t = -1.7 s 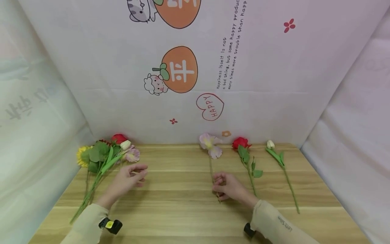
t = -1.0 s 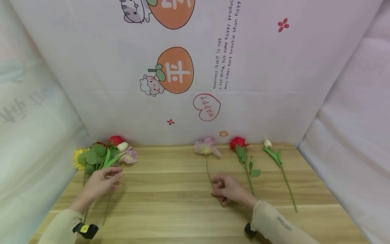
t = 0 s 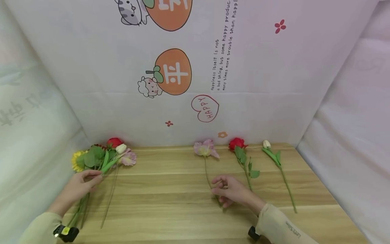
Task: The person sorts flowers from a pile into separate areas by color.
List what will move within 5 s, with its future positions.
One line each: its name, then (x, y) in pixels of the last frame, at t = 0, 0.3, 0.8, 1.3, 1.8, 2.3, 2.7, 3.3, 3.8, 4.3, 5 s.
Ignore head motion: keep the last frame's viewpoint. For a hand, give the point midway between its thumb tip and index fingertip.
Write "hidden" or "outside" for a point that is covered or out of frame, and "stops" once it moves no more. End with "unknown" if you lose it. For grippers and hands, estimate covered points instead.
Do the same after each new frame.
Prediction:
dark red flower with leaves: (93, 163) (93, 163) (93, 163) (95, 164) (98, 165) (92, 165) (92, 164) (83, 157) (83, 148) (116, 142) (157, 148)
left hand: (106, 174) (97, 174) (96, 179) unknown
right hand: (215, 187) (215, 188) (216, 190) (214, 190) (214, 191) (214, 191) (215, 191) (212, 189) (204, 187) (184, 183) (163, 191)

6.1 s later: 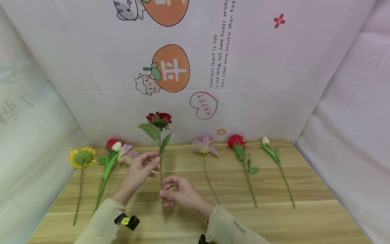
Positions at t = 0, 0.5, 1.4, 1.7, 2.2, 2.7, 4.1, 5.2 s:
dark red flower with leaves: (160, 149) (162, 156) (165, 163) (165, 161) (167, 163) (166, 164) stops
red rose: (105, 167) (105, 167) (105, 167) (105, 167) (105, 167) (105, 167) (93, 158) (162, 139)
left hand: (163, 157) (151, 164) (115, 178) (106, 177) (105, 183) (104, 188) (97, 177) (169, 160)
right hand: (164, 189) (165, 191) (169, 191) (169, 188) (171, 189) (171, 189) (176, 184) (180, 187)

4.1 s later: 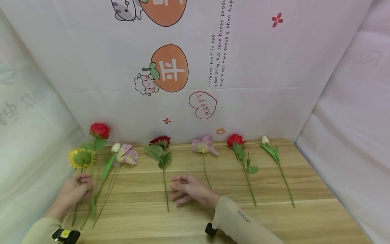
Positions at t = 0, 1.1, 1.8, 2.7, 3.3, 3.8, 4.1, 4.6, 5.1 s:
red rose: (93, 158) (161, 139) (197, 137) (212, 144) (242, 151) (244, 154) (247, 157) (248, 161) (247, 162)
left hand: (97, 177) (168, 160) (201, 157) (218, 158) (219, 168) (189, 184) (171, 187) (151, 189) (134, 188)
right hand: (176, 183) (179, 187) (198, 188) (215, 181) (243, 176) (250, 177) (252, 179) (254, 182) (254, 182)

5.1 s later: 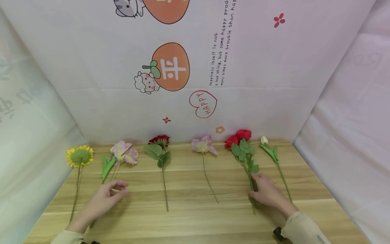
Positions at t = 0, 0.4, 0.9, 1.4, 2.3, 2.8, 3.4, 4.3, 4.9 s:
pale pink poppy flower: (116, 169) (116, 169) (116, 169) (116, 169) (117, 169) (117, 170) (117, 166) (147, 148) (172, 149)
left hand: (133, 188) (123, 187) (115, 180) (117, 173) (120, 173) (122, 174) (122, 167) (153, 151) (177, 148)
right hand: (253, 182) (252, 179) (248, 170) (235, 172) (219, 180) (215, 182) (210, 180) (196, 179) (187, 182)

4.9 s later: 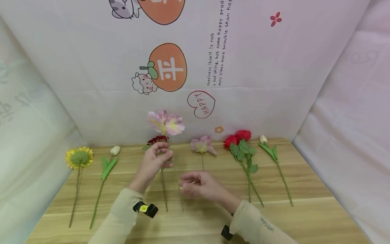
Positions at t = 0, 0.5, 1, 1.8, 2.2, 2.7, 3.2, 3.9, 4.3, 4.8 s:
pale pink poppy flower: (170, 149) (174, 151) (177, 151) (186, 154) (194, 153) (203, 159) (203, 163) stops
left hand: (175, 149) (180, 150) (184, 151) (186, 156) (174, 161) (153, 169) (138, 177) (132, 181) (129, 180) (118, 177)
right hand: (186, 182) (187, 183) (189, 184) (197, 182) (206, 178) (214, 176) (214, 179) (214, 184) (213, 183) (208, 183)

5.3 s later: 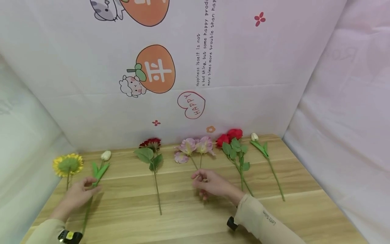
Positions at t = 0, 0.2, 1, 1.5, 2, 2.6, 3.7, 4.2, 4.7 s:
white tulip: (95, 184) (95, 184) (94, 184) (94, 184) (94, 185) (94, 185) (124, 164) (161, 159) (179, 154)
left hand: (103, 183) (102, 184) (98, 193) (96, 195) (96, 195) (95, 195) (131, 171) (166, 166) (183, 163)
right hand: (196, 181) (195, 182) (194, 183) (191, 186) (191, 188) (191, 190) (186, 189) (182, 190) (182, 193)

